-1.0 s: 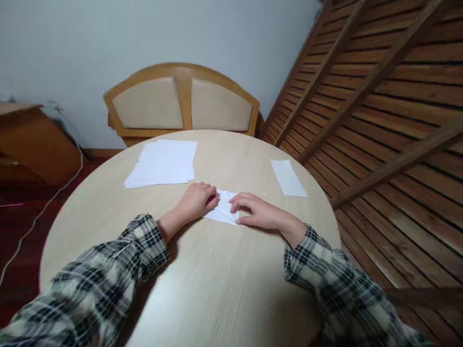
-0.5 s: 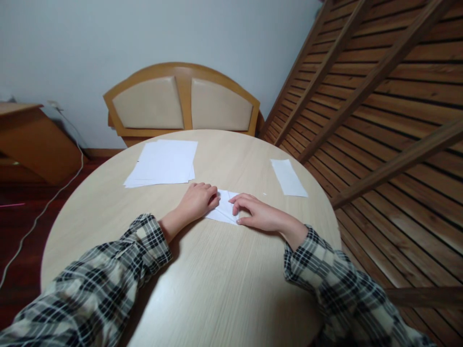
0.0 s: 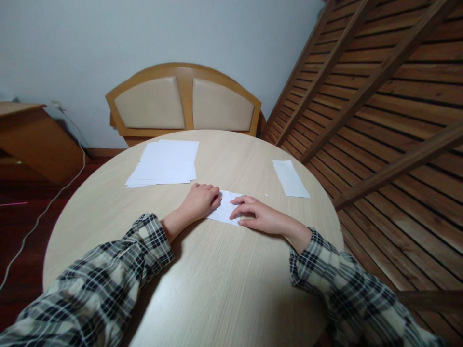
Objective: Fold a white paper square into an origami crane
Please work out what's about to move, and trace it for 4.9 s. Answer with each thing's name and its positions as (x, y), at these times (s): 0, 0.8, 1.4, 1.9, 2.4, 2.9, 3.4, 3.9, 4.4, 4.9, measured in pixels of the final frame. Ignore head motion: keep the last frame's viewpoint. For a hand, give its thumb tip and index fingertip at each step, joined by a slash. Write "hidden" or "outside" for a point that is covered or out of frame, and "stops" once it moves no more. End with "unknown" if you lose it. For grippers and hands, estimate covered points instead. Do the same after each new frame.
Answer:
right hand: (239, 223)/(230, 220) (239, 224)/(231, 223) (239, 223)/(230, 222) (239, 223)/(231, 222) (239, 223)/(231, 222) (239, 223)/(230, 222) (243, 225)/(235, 226) (227, 204)/(232, 205) (216, 207)/(227, 203) (220, 217)/(230, 206)

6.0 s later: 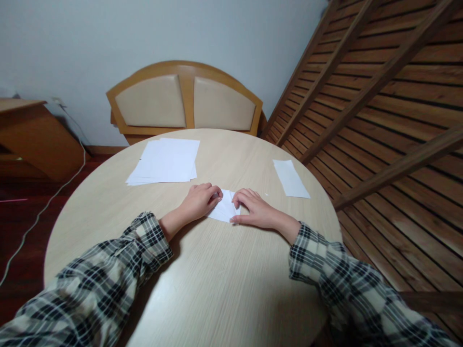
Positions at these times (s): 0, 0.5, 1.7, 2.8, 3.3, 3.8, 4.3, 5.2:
left hand: (219, 198)/(220, 197) (219, 197)/(219, 197) (211, 200)/(219, 197) (215, 217)/(215, 205) (214, 217)/(213, 206) (212, 199)/(212, 198) (214, 196)/(210, 193) (219, 203)/(212, 194)
right hand: (229, 222)/(235, 209) (226, 220)/(230, 210) (225, 216)/(220, 200) (224, 206)/(217, 201) (224, 206)/(218, 201) (226, 202)/(221, 199) stops

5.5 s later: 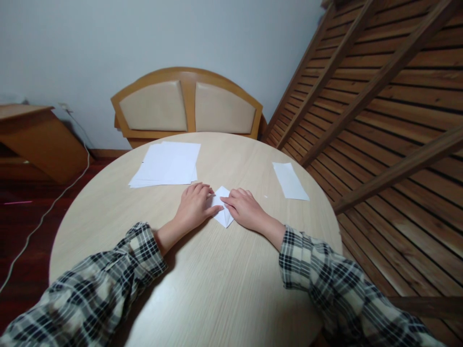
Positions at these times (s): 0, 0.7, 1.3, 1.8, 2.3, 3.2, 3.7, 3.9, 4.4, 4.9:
left hand: (219, 207)/(213, 195) (223, 222)/(219, 205) (218, 236)/(223, 213) (217, 233)/(217, 206) (223, 218)/(218, 206) (226, 222)/(217, 202) (225, 221)/(223, 203) stops
right hand: (225, 205)/(220, 201) (225, 205)/(219, 201) (226, 204)/(220, 201) (226, 204)/(220, 200) (226, 204)/(220, 200) (243, 202)/(229, 192) (238, 206)/(228, 202) (240, 205)/(228, 201) (249, 207)/(231, 206) (247, 211)/(230, 211)

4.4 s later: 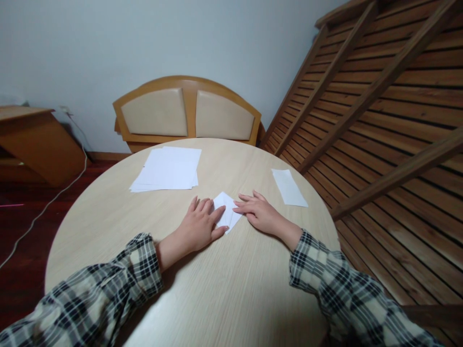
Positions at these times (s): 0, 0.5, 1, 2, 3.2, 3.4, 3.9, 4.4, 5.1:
left hand: (227, 227)/(224, 208) (226, 227)/(225, 208) (226, 228)/(227, 208) (225, 229)/(222, 211) (215, 205)/(217, 204) (216, 205)/(217, 205) (219, 208)/(222, 208) stops
right hand: (249, 214)/(232, 212) (248, 217)/(231, 217) (229, 201)/(228, 195) (233, 201)/(226, 199) (232, 204)/(225, 206) (233, 204)/(226, 201) (234, 208)/(227, 207) (235, 207)/(231, 207) (235, 210)/(232, 211)

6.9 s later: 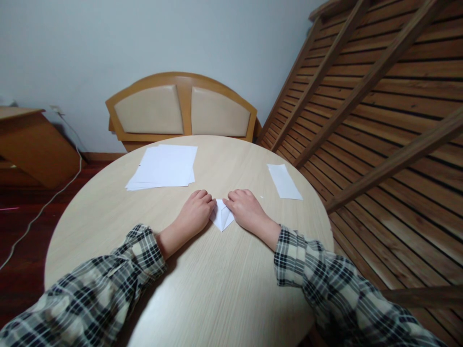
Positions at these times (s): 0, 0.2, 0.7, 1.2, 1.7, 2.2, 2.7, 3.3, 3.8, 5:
left hand: (214, 207)/(213, 209) (214, 207)/(215, 207) (216, 207)/(217, 206) (213, 207)/(213, 209) (212, 206)/(213, 208) (216, 207)/(216, 195) (218, 211)/(215, 198) (218, 202)/(216, 199) (219, 200)/(216, 209) (209, 191)/(210, 186)
right hand: (227, 205)/(225, 205) (227, 206)/(225, 204) (234, 204)/(233, 206) (235, 203)/(234, 207) (231, 209)/(232, 208) (231, 208)/(230, 208) (229, 203)/(230, 202) (227, 189)/(227, 194) (225, 194)/(223, 186) (228, 202)/(231, 196)

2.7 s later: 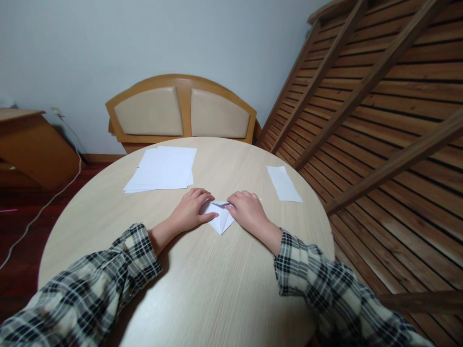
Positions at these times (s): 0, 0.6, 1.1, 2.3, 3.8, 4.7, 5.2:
left hand: (217, 214)/(214, 201) (216, 204)/(214, 201) (217, 203)/(215, 211) (207, 194)/(209, 189) (205, 213)/(209, 213) (208, 206)/(208, 209) (207, 206)/(208, 204)
right hand: (227, 205)/(229, 205) (226, 192)/(226, 196) (223, 197)/(222, 189) (227, 204)/(229, 199) (231, 209)/(224, 212) (233, 208)/(220, 208) (230, 201)/(222, 203)

